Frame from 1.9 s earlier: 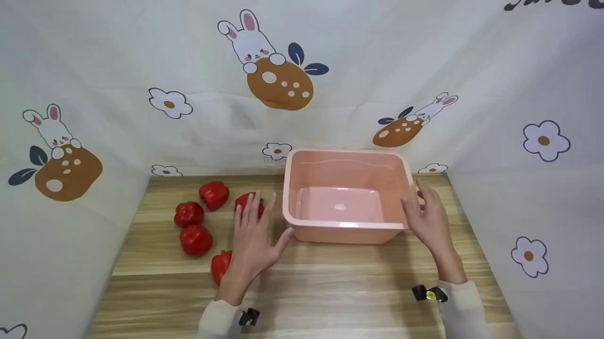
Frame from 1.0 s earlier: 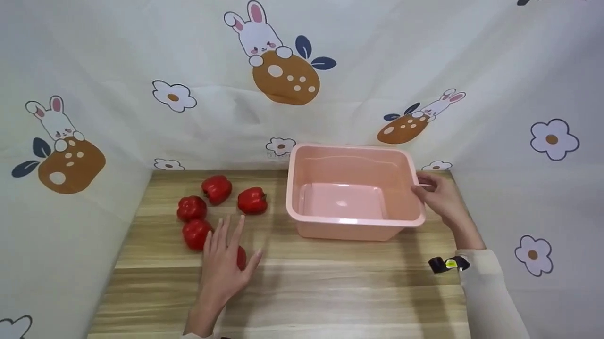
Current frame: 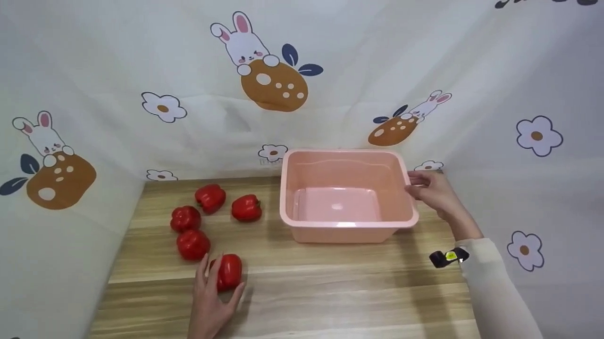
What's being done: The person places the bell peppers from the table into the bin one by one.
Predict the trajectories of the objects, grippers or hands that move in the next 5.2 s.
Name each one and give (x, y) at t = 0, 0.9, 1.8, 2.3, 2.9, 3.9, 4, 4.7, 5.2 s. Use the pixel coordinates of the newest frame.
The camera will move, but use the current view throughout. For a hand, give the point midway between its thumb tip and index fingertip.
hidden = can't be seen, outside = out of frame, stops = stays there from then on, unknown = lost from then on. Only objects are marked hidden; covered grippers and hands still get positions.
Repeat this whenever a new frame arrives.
red bell pepper: (227, 272) (226, 270) (227, 269) (233, 259) (253, 229) (277, 197) (280, 196) (296, 187) (306, 185)
left hand: (229, 271) (225, 268) (228, 264) (232, 251) (253, 225) (278, 193) (280, 191) (299, 183) (311, 185)

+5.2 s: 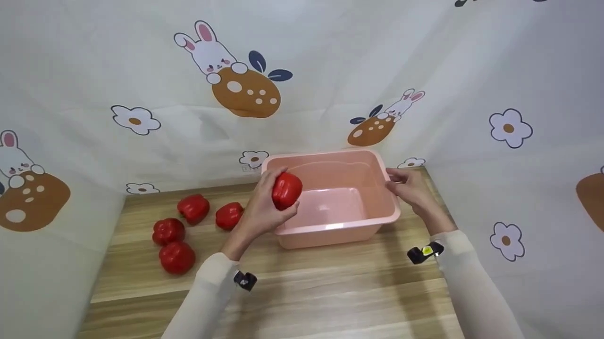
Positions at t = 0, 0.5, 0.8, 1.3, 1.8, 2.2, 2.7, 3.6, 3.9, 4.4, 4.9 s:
red bell pepper: (286, 190) (292, 193) (294, 196) (313, 198) stops
left hand: (291, 189) (296, 194) (300, 195) (301, 188) (275, 193) (248, 208) (216, 226) (178, 252) (167, 262) (170, 261) (174, 251)

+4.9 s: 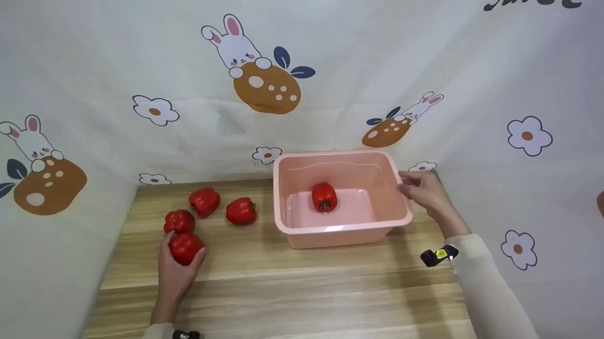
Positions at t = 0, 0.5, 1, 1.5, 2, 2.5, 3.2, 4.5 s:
red bell pepper: (186, 249) (186, 247) (188, 246) (194, 241) (202, 234) (214, 218) (237, 204) (268, 184)
left hand: (185, 242) (187, 240) (190, 241) (196, 235) (204, 228) (217, 212) (237, 199) (273, 181)

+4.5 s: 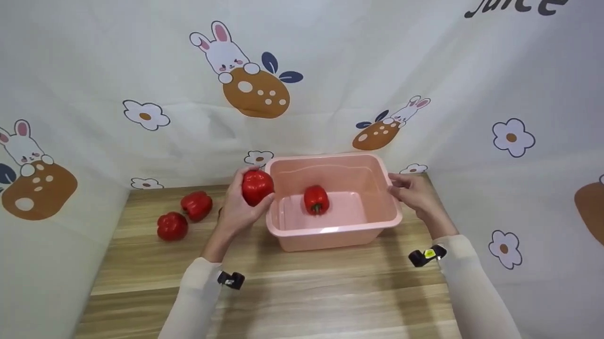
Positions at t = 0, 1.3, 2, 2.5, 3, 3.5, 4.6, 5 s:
red bell pepper: (257, 186) (296, 190) (321, 224) stops
left hand: (264, 184) (299, 191) (304, 181) (284, 191) (251, 200) (227, 216) (211, 237) (216, 228)

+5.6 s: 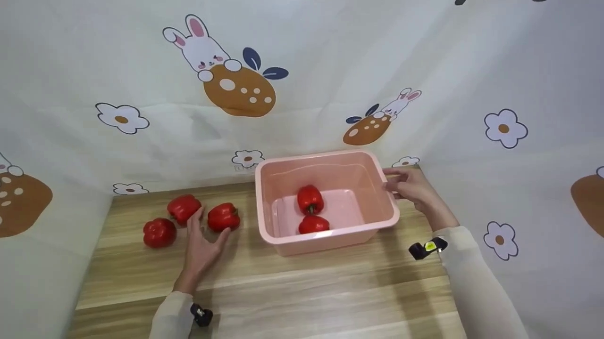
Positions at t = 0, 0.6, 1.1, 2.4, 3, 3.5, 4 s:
red bell pepper: (223, 218) (225, 216) (227, 215) (227, 206) (236, 196) (246, 191) (257, 184)
left hand: (213, 221) (224, 214) (227, 214) (227, 199) (235, 190) (245, 184) (257, 178)

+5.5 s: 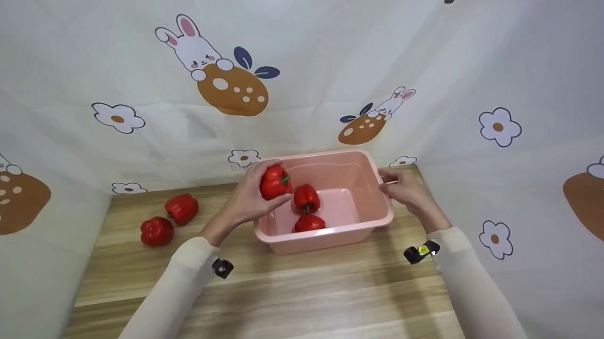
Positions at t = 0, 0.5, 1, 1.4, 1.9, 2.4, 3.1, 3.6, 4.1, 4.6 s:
red bell pepper: (276, 183) (283, 186) (290, 194) (279, 208) stops
left hand: (284, 182) (293, 189) (296, 198) (296, 188) (277, 187) (239, 192) (190, 206) (158, 229) (145, 251) (145, 249)

